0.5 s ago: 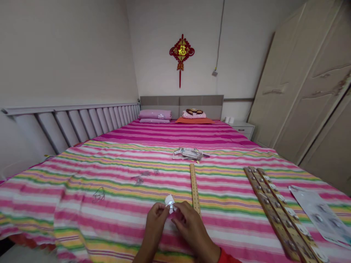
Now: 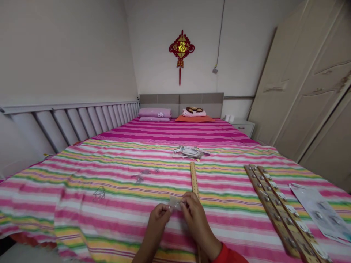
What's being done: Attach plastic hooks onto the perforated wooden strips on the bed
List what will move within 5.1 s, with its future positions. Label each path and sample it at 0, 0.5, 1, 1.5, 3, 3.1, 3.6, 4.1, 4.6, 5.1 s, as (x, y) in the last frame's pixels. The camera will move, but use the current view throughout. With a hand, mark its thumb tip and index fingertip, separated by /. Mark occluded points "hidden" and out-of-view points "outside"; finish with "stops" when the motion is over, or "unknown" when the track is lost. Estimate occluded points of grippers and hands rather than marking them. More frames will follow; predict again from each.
clear plastic adhesive hook: (175, 204) (194, 207) (201, 207) (202, 217) (207, 242) (206, 242) (204, 245) stops
clear plastic adhesive hook: (172, 207) (163, 199) (166, 200) (169, 206) stops
left hand: (174, 207)/(170, 212) (167, 202)/(164, 206) (168, 208)/(169, 204) (191, 216)/(189, 214) (205, 234)/(200, 232) (205, 235)/(199, 234) (200, 236)/(197, 237) (200, 236)/(196, 237) (198, 233)/(194, 236) (199, 229)/(198, 236)
right hand: (182, 202)/(181, 206) (195, 203)/(196, 206) (204, 210)/(201, 210) (209, 229)/(198, 222) (213, 246)/(213, 254) (210, 248)/(211, 255) (208, 249)/(210, 252) (208, 248)/(210, 253) (207, 240)/(210, 251) (201, 233)/(205, 247)

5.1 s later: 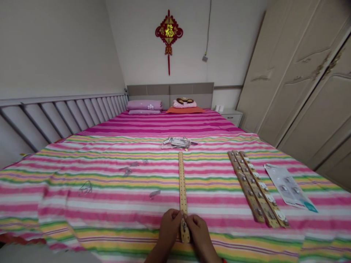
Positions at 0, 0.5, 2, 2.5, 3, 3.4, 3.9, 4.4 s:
clear plastic adhesive hook: (184, 225) (187, 218) stops
clear plastic adhesive hook: (155, 194) (155, 194) (179, 197) (186, 194) (186, 194) (185, 195) (185, 199) (186, 200)
left hand: (183, 211)/(182, 216) (184, 204)/(184, 210) (180, 203)/(177, 203) (182, 194)/(180, 190) (185, 194)/(181, 194) (185, 196)/(181, 195) (185, 198)/(181, 198) (183, 199)/(180, 199)
right hand: (183, 213)/(188, 225) (186, 206)/(189, 216) (184, 199)/(184, 201) (189, 194)/(189, 196) (188, 195)/(190, 196) (188, 193)/(190, 198) stops

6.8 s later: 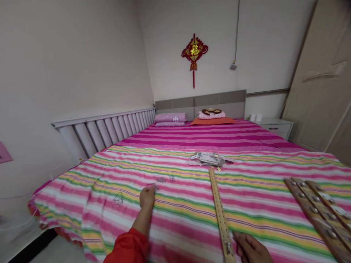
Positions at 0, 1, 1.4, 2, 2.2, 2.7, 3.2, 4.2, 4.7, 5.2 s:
clear plastic adhesive hook: (154, 188) (206, 236) (221, 254) outside outside (236, 259) (235, 257) (232, 225) (225, 216) (223, 217)
left hand: (153, 187)/(153, 191) (200, 228)/(196, 220) (210, 243)/(210, 234) outside outside (222, 252)/(216, 242) (228, 251)/(238, 259) (227, 218)/(225, 217) (219, 215)/(219, 216) (217, 214)/(217, 216)
right hand: (232, 232)/(240, 249) (239, 232)/(243, 247) outside outside outside (246, 259)/outside outside (234, 219)/(237, 222) (227, 213)/(229, 216) (226, 212)/(228, 216)

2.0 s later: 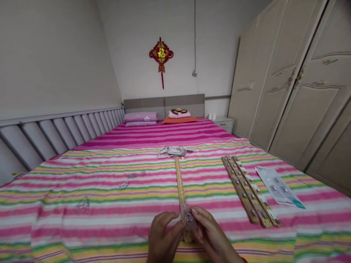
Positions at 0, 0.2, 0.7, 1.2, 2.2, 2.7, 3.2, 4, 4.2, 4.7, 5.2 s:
clear plastic adhesive hook: (188, 218) (186, 215) (179, 205) (180, 205) (182, 190) stops
left hand: (177, 227)/(183, 221) (179, 225)/(181, 220) (176, 208)/(173, 206) (181, 209)/(185, 210) (181, 189)/(182, 189) (179, 191)/(179, 191) (179, 191)/(179, 192) (179, 192)/(178, 193) (180, 192)/(178, 193) (125, 186)/(127, 185) (120, 185)/(121, 189)
right hand: (191, 210)/(190, 215) (196, 203)/(191, 213) (187, 205)/(186, 212) (183, 213)/(185, 213) (186, 188)/(188, 190) (184, 187)/(185, 189) (184, 187)/(185, 190) (183, 188)/(185, 190) (183, 189)/(185, 191) (185, 186)/(187, 193) (186, 187)/(187, 193)

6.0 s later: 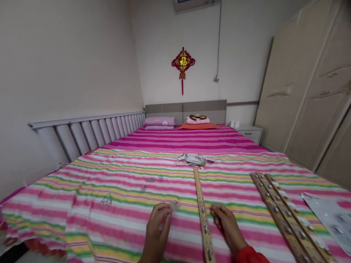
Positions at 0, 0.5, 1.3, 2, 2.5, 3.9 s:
clear plastic adhesive hook: (172, 207) (201, 244) (205, 230) (201, 193) (200, 189) (200, 193)
left hand: (168, 215)/(172, 211) (192, 244)/(198, 249) (201, 225)/(201, 219) (200, 190)/(198, 190) (198, 190)/(197, 190) (193, 189)/(192, 191)
right hand: (212, 205)/(213, 209) (201, 235)/(200, 240) (209, 225)/(209, 229) (203, 189)/(204, 191) (202, 188)/(203, 190) (205, 189)/(205, 193)

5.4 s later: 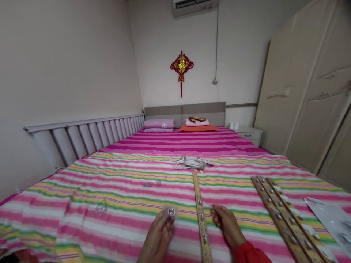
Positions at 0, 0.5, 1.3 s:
clear plastic adhesive hook: (169, 213) (194, 232) (190, 245)
left hand: (169, 212)/(167, 208) (193, 227)/(188, 227) (190, 244)/(184, 244)
right hand: (212, 204)/(213, 209) (207, 243)/(206, 234) outside

